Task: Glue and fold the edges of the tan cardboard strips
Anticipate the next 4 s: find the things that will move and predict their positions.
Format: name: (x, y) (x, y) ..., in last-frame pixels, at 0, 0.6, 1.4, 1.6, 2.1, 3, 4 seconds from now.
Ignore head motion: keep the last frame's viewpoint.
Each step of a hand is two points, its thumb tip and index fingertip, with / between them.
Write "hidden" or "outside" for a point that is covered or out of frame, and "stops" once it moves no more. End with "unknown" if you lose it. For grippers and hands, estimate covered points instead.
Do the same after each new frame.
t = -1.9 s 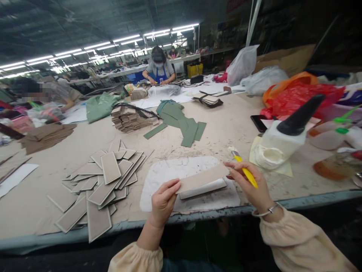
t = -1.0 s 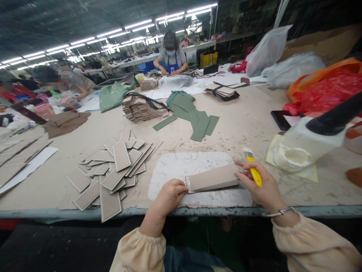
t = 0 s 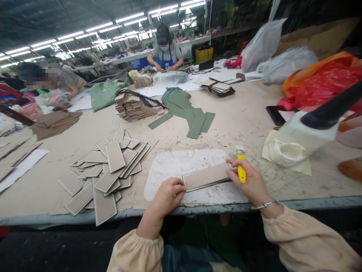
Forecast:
yellow-handled glue brush: (241, 164) (239, 164) (239, 163) (239, 163) (238, 163) (236, 165) (226, 178)
right hand: (229, 171)/(232, 167) (229, 171)/(230, 167) (229, 171)/(229, 166) (229, 171)/(229, 166) (230, 171)/(229, 165) (231, 171)/(227, 168) (218, 186)/(219, 181)

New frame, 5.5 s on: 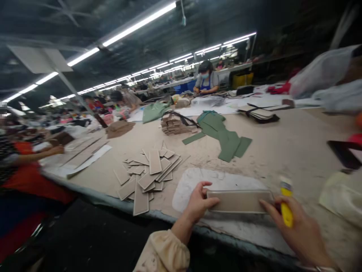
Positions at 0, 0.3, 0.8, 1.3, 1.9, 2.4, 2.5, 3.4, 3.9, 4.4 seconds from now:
yellow-handled glue brush: hidden (287, 202) (285, 204) (284, 202) (291, 202) (284, 202) (286, 203) (290, 208) (308, 212) (299, 214)
pale dark-edged rectangular panel: (239, 202) (238, 200) (235, 200) (233, 204) (186, 164) (153, 160) stops
tan cardboard strip: (239, 202) (238, 200) (235, 200) (233, 204) (186, 164) (153, 160) stops
pale dark-edged rectangular panel: hidden hidden hidden hidden hidden hidden hidden (234, 145) (220, 189) (220, 189)
left hand: (223, 203)/(213, 186) (219, 197)/(215, 190) (214, 194)/(213, 190) (216, 195)/(216, 192) (176, 171)/(174, 172) (146, 163)/(136, 160) (157, 166)/(150, 161) (227, 158)/(227, 156) (206, 195)/(202, 185) (204, 200)/(207, 190)

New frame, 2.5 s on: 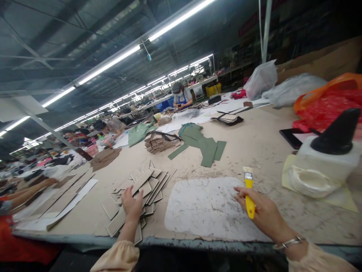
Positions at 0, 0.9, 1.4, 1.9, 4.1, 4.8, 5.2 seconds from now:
yellow-handled glue brush: (249, 193) (254, 196) (267, 195) (261, 199) (221, 127) stops
pale dark-edged rectangular panel: hidden (211, 150) (208, 198) stops
left hand: (142, 190)/(135, 186) (207, 164)/(207, 162) (194, 205)/(189, 196) (193, 210)/(194, 200) unknown
right hand: (238, 199)/(238, 195) (245, 203)/(245, 203) (251, 201)/(253, 198) (251, 208)/(252, 206) (215, 130)/(216, 130) (212, 131)/(214, 130) (212, 131)/(214, 130)

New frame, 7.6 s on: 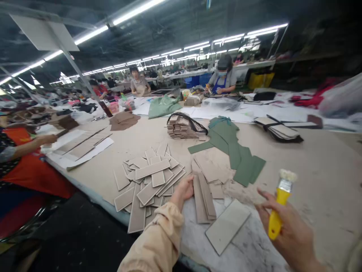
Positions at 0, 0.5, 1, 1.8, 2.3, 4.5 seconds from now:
yellow-handled glue brush: (281, 204) outside hidden outside outside (281, 256)
bunch of tan cardboard strips: (203, 196) (199, 199) (196, 202) (214, 205) stops

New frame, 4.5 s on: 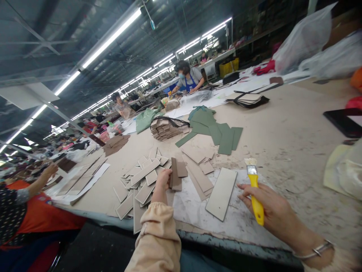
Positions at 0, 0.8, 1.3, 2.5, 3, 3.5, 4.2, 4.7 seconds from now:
yellow-handled glue brush: (255, 191) (251, 192) (249, 193) (243, 196) (240, 195) stops
short tan cardboard strip: (175, 172) (177, 175) hidden (166, 165) (170, 150) stops
right hand: (243, 199)/(242, 196) (241, 201)/(239, 196) (240, 202)/(239, 200) (235, 204)/(233, 201) (234, 202)/(231, 200) stops

